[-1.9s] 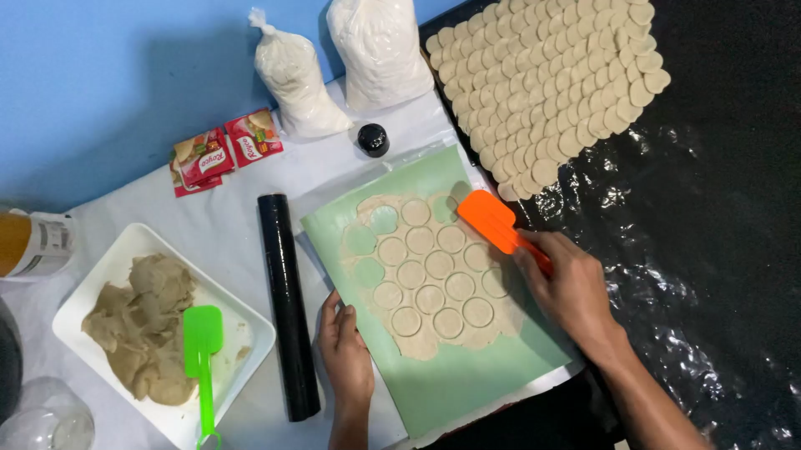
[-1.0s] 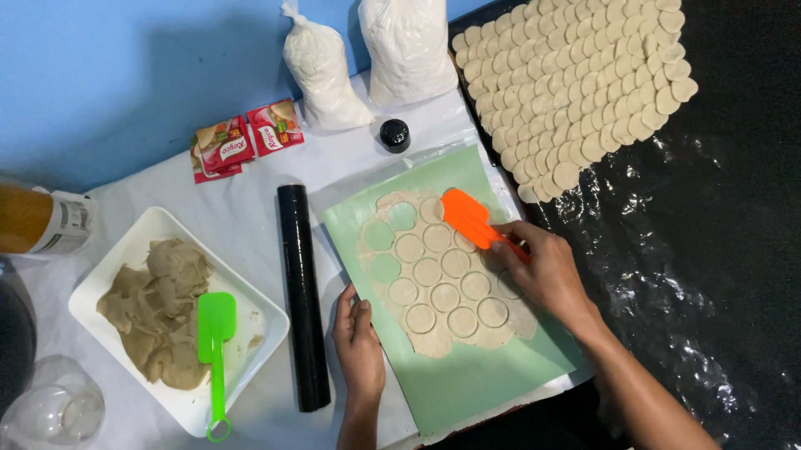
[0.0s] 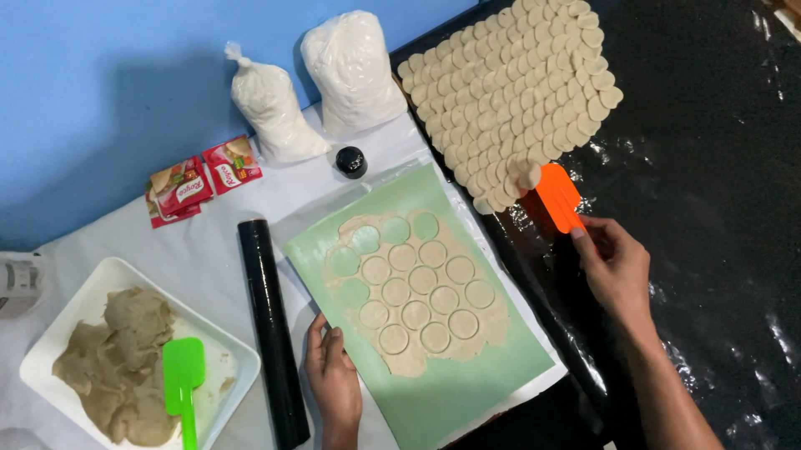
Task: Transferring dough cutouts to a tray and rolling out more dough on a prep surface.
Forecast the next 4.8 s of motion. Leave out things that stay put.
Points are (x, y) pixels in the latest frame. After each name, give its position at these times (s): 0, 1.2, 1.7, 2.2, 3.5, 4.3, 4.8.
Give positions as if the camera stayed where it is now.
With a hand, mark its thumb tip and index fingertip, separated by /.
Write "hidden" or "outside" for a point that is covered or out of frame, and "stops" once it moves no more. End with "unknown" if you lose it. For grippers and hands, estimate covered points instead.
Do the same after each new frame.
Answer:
orange spatula: (561, 200) (540, 215) (442, 242) (426, 253) (439, 241) (568, 193) (592, 192)
round dough cutout: (376, 269) (376, 269) (376, 269) (376, 269) (394, 233) (533, 170) (534, 173)
left hand: (335, 332)/(331, 309) (325, 312)/(324, 289) (334, 307)/(330, 285) (332, 307)/(332, 284) (335, 308)/(332, 285) (330, 312)/(328, 289) (328, 313)/(326, 291)
right hand: (577, 231)/(579, 221) (558, 248)/(566, 230) (473, 275)/(469, 251) (460, 285)/(454, 259) (468, 271)/(459, 258) (585, 222)/(587, 213) (610, 231)/(618, 213)

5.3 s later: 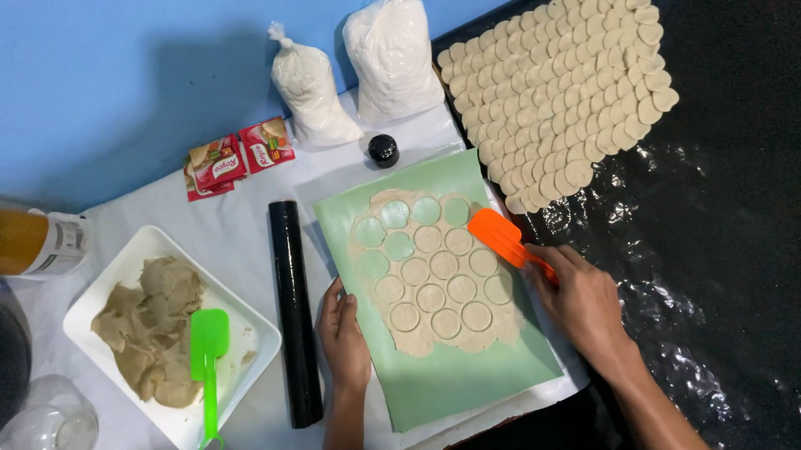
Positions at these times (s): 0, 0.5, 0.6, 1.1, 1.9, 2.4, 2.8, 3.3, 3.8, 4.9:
orange spatula: (503, 239) (503, 250) (500, 251) (494, 250) (625, 189) (633, 188) (630, 195) (471, 238) (471, 243) (467, 235)
round dough cutout: (458, 240) (458, 240) (458, 240) (456, 238) (594, 159) (596, 161) (587, 167) stops
round dough cutout: (428, 239) (428, 239) (428, 239) (428, 239) (428, 239) (428, 239) (428, 239) (428, 239) (428, 239) (434, 218)
right hand: (527, 270)/(531, 250) (528, 276)/(531, 255) (527, 277)/(533, 259) (522, 276)/(522, 264) (638, 224)/(637, 213) (645, 221)/(654, 204) (644, 233)/(655, 215) (507, 279)/(499, 248) (497, 280)/(498, 251) (494, 261)/(485, 255)

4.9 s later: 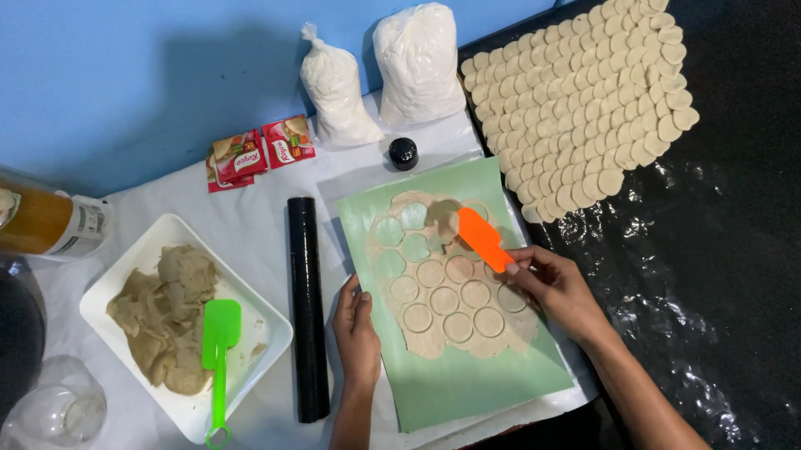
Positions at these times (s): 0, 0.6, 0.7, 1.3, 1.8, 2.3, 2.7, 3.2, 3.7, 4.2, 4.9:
orange spatula: (484, 241) (647, 199) (657, 192) (667, 200) (511, 261) (491, 266) (487, 271) (501, 249) (667, 196) (672, 198) (525, 260)
green plastic sheet with rolled dough: (451, 292) (443, 290) (442, 288) (443, 288) (436, 285) (439, 286) (440, 286) (441, 286) (430, 288) (428, 288) (427, 278)
round dough cutout: (452, 222) (616, 168) (627, 160) (622, 169) (622, 169) (622, 169) (622, 169) (622, 169) hidden hidden hidden
round dough cutout: (459, 269) (459, 269) (459, 269) (459, 269) (459, 269) (459, 269) (459, 269) (463, 232) (640, 165) (638, 165) (630, 173)
left hand: (365, 295)/(364, 273) (364, 295)/(364, 273) (363, 295)/(361, 273) (363, 294)/(362, 272) (354, 290)/(355, 268) (355, 292)/(356, 269) (356, 291)/(358, 268) (357, 290)/(357, 269) (350, 292)/(350, 269) (352, 290)/(349, 269) (348, 284)/(348, 263)
right hand: (511, 268)/(501, 262) (656, 235)/(657, 225) (669, 227)/(672, 218) (682, 234)/(695, 216) (543, 293)/(543, 272) (527, 302)/(521, 273) (514, 293)/(514, 281) (529, 277)/(520, 271) (678, 230)/(681, 224) (682, 228)/(696, 217) (552, 292)/(552, 271)

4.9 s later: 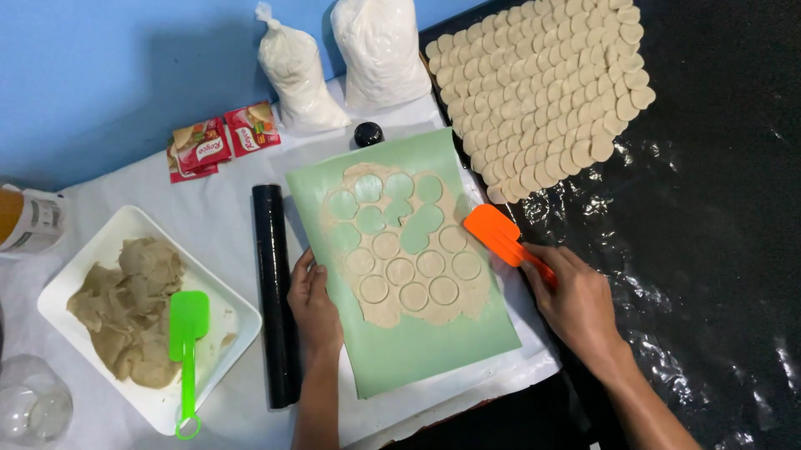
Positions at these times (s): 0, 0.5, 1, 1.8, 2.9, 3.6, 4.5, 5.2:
orange spatula: (499, 238) (493, 242) (486, 248) (589, 186) (586, 184) (514, 250) (495, 258) (637, 168)
green plastic sheet with rolled dough: (403, 260) (400, 261) (404, 260) (404, 260) (405, 242) (403, 236) (403, 239) (400, 241)
round dough cutout: (452, 239) (452, 239) (452, 236) (561, 157) (622, 135) (622, 135) (622, 135) hidden
round dough cutout: (466, 265) (466, 265) (466, 265) (466, 265) (466, 265) (466, 265) (468, 246) (616, 135)
left hand: (322, 268)/(321, 247) (320, 269)/(319, 246) (322, 270)/(320, 247) (324, 270)/(321, 246) (323, 250)/(320, 226) stops
right hand: (527, 268)/(526, 247) (521, 277)/(520, 254) (512, 271)/(512, 262) (603, 222)/(601, 214) (605, 223)/(615, 203) (544, 285)/(542, 263) (531, 286)/(520, 275) (649, 206)/(646, 196)

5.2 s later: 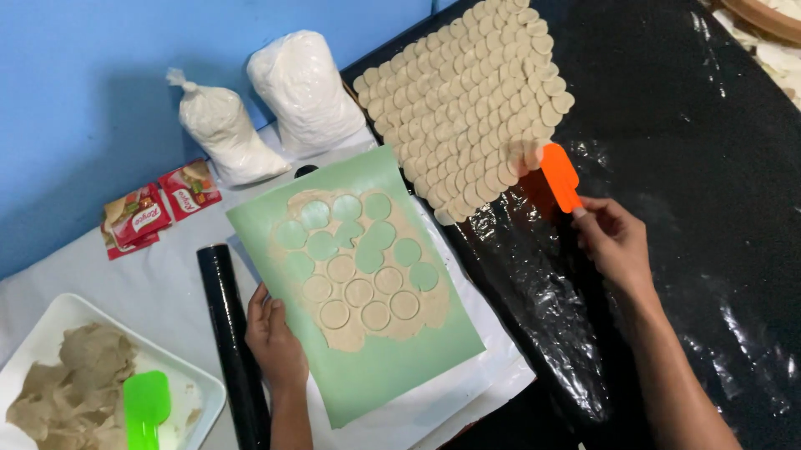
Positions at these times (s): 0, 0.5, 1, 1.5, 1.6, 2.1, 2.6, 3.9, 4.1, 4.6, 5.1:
orange spatula: (561, 179) (576, 155) (573, 153) (586, 168) (590, 169) (528, 200) (439, 262) (437, 280) (435, 281) (498, 214) (580, 154)
green plastic sheet with rolled dough: (358, 283) (357, 284) (358, 284) (358, 284) (358, 285) (368, 269) stops
round dough cutout: (532, 155) (549, 133) (546, 130) (549, 148) (549, 148) (549, 148) (549, 148) (549, 148) (549, 148) (549, 148) hidden
round dough cutout: (388, 280) (388, 280) (388, 280) (388, 280) (388, 280) (388, 280) (388, 280) (395, 277) (390, 277) (460, 198) (552, 128)
left hand: (278, 301)/(273, 280) (280, 301)/(273, 280) (280, 301)/(274, 280) (280, 302)/(273, 279) (280, 302)/(274, 281) (286, 289)/(282, 270) stops
right hand: (578, 212)/(574, 202) (594, 187)/(592, 178) (592, 185)/(588, 177) (603, 196)/(610, 183) (606, 196)/(615, 183) (549, 231)/(554, 213) (476, 290)/(469, 267) (472, 299)/(466, 287) (467, 301)/(461, 296) (524, 243)/(516, 233) (599, 184)/(594, 176)

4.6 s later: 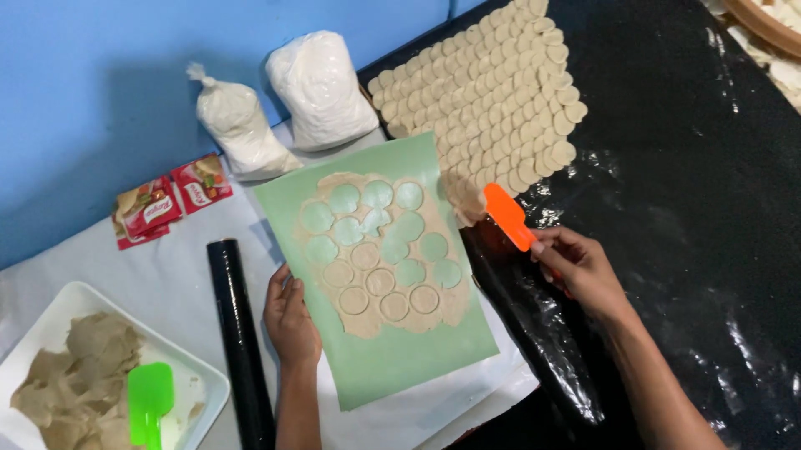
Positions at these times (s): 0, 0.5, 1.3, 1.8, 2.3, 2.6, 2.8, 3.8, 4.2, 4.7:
orange spatula: (509, 217) (592, 161) (606, 165) (417, 259) (407, 258) (404, 259) (405, 261) (411, 266) (408, 263) (401, 262)
round dough cutout: (473, 200) (566, 134) (566, 149) stops
right hand: (535, 247)/(527, 236) (610, 191)/(606, 183) (621, 197)/(630, 181) (452, 287)/(446, 268) (442, 287)/(434, 265) (434, 277)/(433, 260) (435, 278)/(434, 266) (447, 293)/(442, 270) (439, 288)/(437, 266) (425, 282)/(427, 272)

